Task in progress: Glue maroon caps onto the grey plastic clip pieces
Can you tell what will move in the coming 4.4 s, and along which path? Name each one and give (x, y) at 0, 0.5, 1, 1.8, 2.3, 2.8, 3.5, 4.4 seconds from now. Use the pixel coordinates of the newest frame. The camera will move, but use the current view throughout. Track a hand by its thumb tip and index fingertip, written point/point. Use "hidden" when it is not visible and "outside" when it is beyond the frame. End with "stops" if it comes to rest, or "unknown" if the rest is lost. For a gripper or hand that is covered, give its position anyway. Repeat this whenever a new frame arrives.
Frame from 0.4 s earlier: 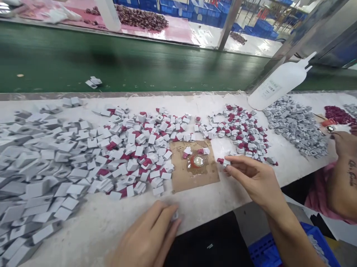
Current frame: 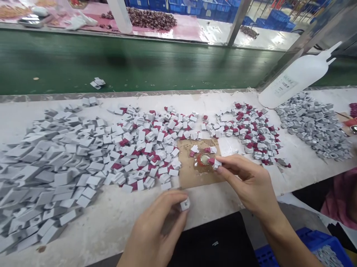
grey clip with maroon cap: (215, 163) (224, 166) (224, 173) (157, 72) (137, 74) (94, 80) stops
small grey plastic block: (185, 204) (205, 173) (216, 172) (155, 73) (134, 74) (89, 81) stops
grey clip with maroon cap: hidden hidden hidden (238, 103) (251, 102) (233, 173) (235, 169) (222, 165)
left hand: (185, 208)/(192, 201) (208, 174)/(211, 169) (219, 172)/(222, 169) (154, 76)/(150, 75) (137, 85)/(131, 81) (92, 143)/(97, 140) (105, 141)/(104, 137) (140, 193)/(146, 180)
right hand: (218, 167)/(213, 159) (225, 167)/(221, 159) (223, 173)/(218, 164) (238, 104)/(232, 100) (246, 101)/(254, 105) (225, 177)/(227, 170) (235, 173)/(231, 167) (227, 167)/(224, 161)

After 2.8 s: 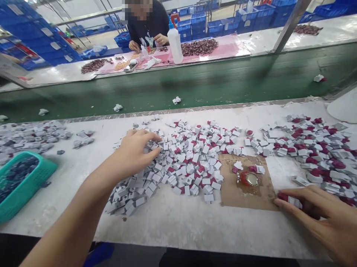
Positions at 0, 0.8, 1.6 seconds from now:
grey clip with maroon cap: (290, 200) (294, 196) (277, 188)
left hand: (159, 147)/(159, 144) (165, 146)/(163, 143) (192, 195)/(196, 184)
right hand: (279, 202)/(279, 194) (296, 201)/(287, 191) (284, 191)/(280, 183)

